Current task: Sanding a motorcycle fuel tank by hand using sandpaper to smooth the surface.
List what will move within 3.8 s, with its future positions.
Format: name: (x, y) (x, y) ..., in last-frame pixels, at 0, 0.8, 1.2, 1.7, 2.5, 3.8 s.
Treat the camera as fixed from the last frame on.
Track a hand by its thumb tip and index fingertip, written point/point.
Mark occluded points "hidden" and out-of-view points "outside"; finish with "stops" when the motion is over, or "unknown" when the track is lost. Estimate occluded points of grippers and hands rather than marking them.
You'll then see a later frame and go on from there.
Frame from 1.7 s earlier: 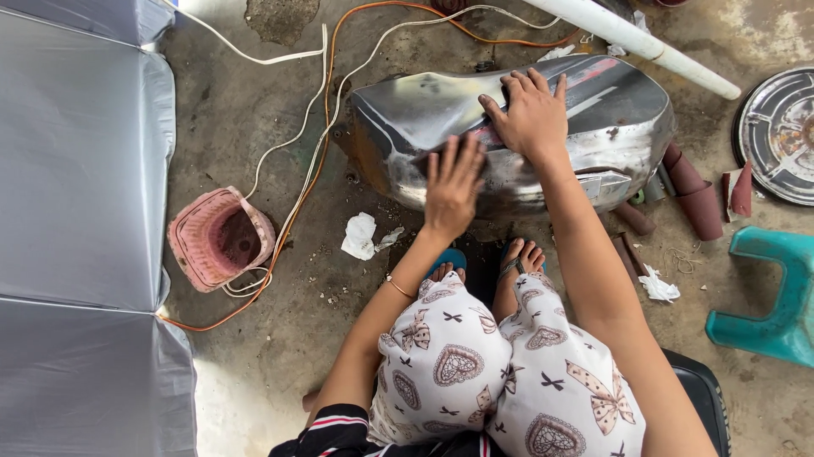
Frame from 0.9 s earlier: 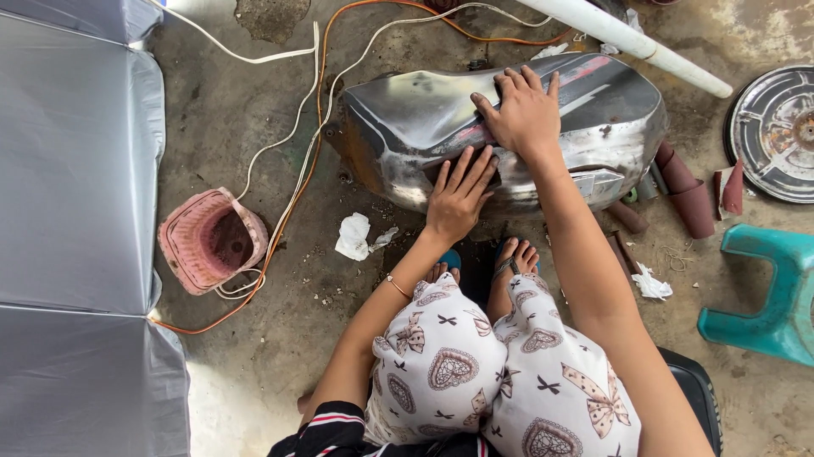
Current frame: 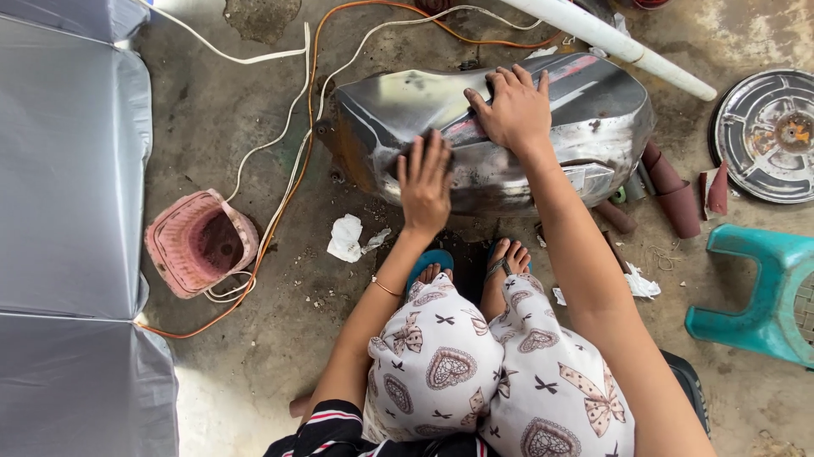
dark piece of sandpaper: (421, 163) (429, 152) (414, 144) (420, 168) (416, 132) (438, 174)
left hand: (452, 169)/(445, 142) (464, 163)/(463, 133) (448, 142)/(445, 122) (453, 176)/(454, 152) (448, 139)/(449, 112) (469, 188)/(468, 159)
right hand: (466, 89)/(489, 77) (465, 89)/(489, 75) (463, 113)/(488, 92) (465, 154)/(490, 129) (456, 123)/(471, 96) (454, 120)/(472, 92)

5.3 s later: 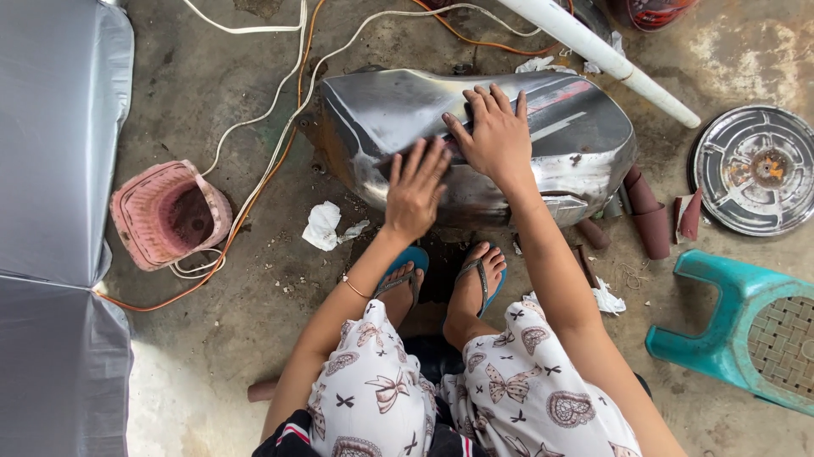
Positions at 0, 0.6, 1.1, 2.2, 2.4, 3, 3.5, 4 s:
dark piece of sandpaper: (415, 168) (420, 166) (392, 157) (349, 136) (370, 145) (346, 135) (386, 148) (421, 172)
left hand: (447, 183)/(446, 152) (450, 184)/(453, 153) (418, 164)/(415, 135) (359, 141)/(354, 111) (391, 154)/(384, 121) (357, 139)/(352, 109) (411, 159)/(409, 126) (451, 191)/(457, 159)

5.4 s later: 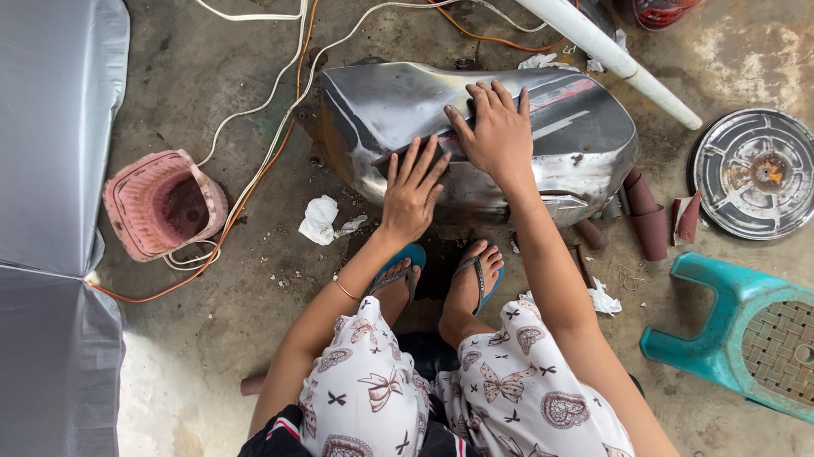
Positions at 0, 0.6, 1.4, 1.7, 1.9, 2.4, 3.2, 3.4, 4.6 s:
dark piece of sandpaper: (413, 166) (417, 165) (415, 163) (353, 134) (395, 153) (350, 127) (380, 145) (415, 171) (396, 157)
left hand: (443, 186)/(450, 153) (446, 185)/(452, 153) (443, 181)/(444, 148) (362, 137)/(350, 108) (421, 161)/(416, 132) (361, 135)/(356, 103) (403, 163)/(399, 130) (440, 187)/(444, 157) (420, 176)/(419, 143)

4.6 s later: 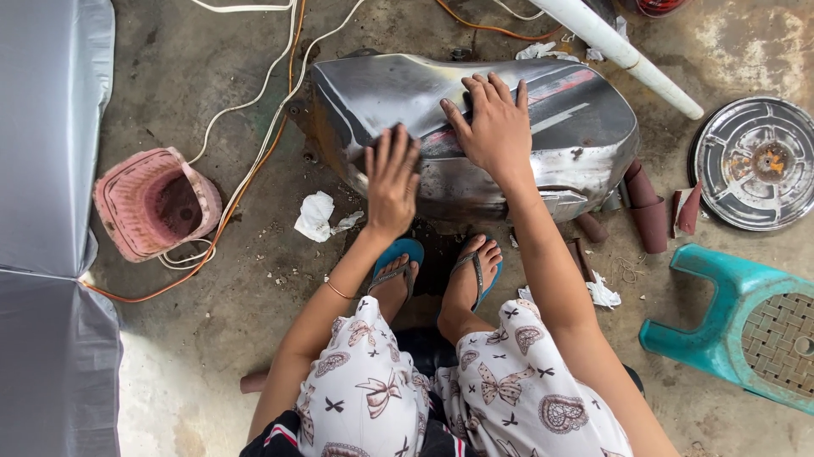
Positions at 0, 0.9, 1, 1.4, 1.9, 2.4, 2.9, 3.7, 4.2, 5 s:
dark piece of sandpaper: (390, 155) (352, 129) (351, 129) (396, 153) (392, 157) (341, 131) (385, 147) (348, 128) (393, 151) (369, 138)
left hand: (416, 174)/(414, 141) (365, 140)/(359, 107) (362, 141)/(357, 106) (425, 173)/(422, 140) (418, 175)/(416, 142) (350, 138)/(345, 106) (414, 167)/(414, 135) (360, 135)/(357, 100) (423, 166)/(422, 134) (394, 150)/(392, 116)

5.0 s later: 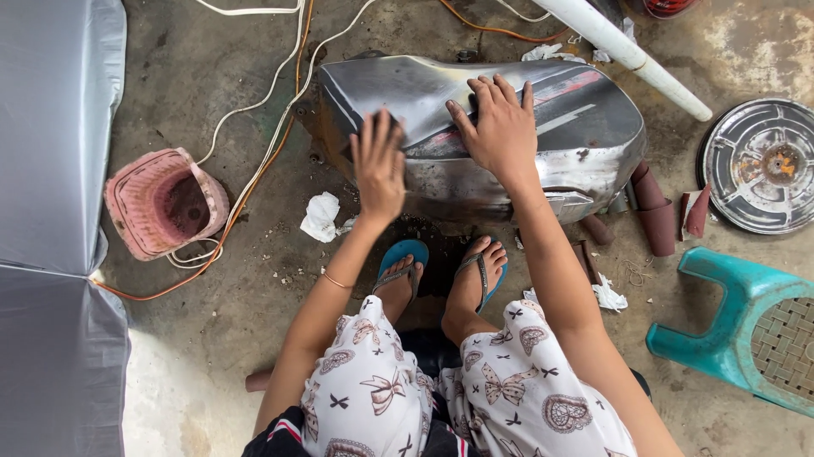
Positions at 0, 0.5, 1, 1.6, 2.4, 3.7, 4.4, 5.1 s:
dark piece of sandpaper: (375, 140) (408, 160) (383, 145) (352, 143) (383, 154) (356, 131) stops
left hand: (400, 152)/(398, 118) (436, 176)/(442, 144) (410, 154)/(403, 125) (367, 151)/(361, 116) (411, 169)/(407, 136) (372, 139)/(369, 105) (367, 142)/(367, 107) (361, 138)/(360, 104)

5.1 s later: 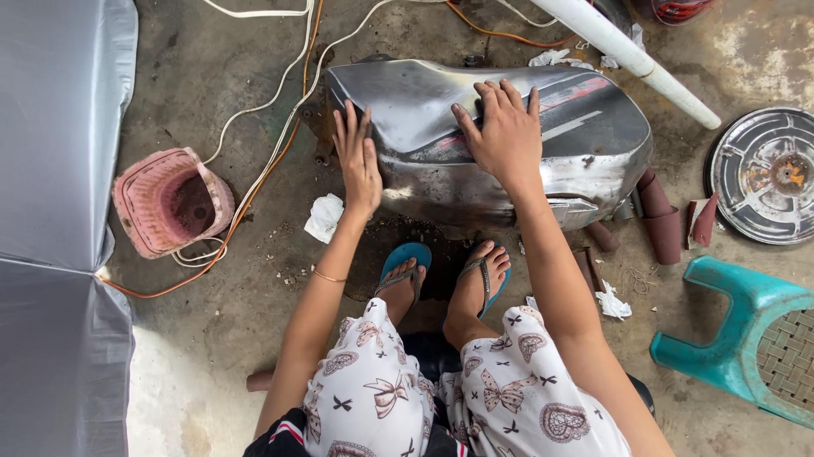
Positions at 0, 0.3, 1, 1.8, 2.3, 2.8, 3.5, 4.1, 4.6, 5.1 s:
dark piece of sandpaper: (357, 135) (408, 166) (414, 169) (396, 160) (405, 172) (352, 149) (358, 144) (350, 133) (391, 148) (411, 165)
left hand: (367, 141)/(366, 108) (437, 186)/(447, 154) (444, 192)/(455, 159) (425, 178)/(426, 148) (434, 191)/(440, 160) (364, 157)/(360, 123) (373, 154)/(371, 119) (359, 139)/(360, 107) (420, 167)/(422, 135) (442, 188)/(450, 160)

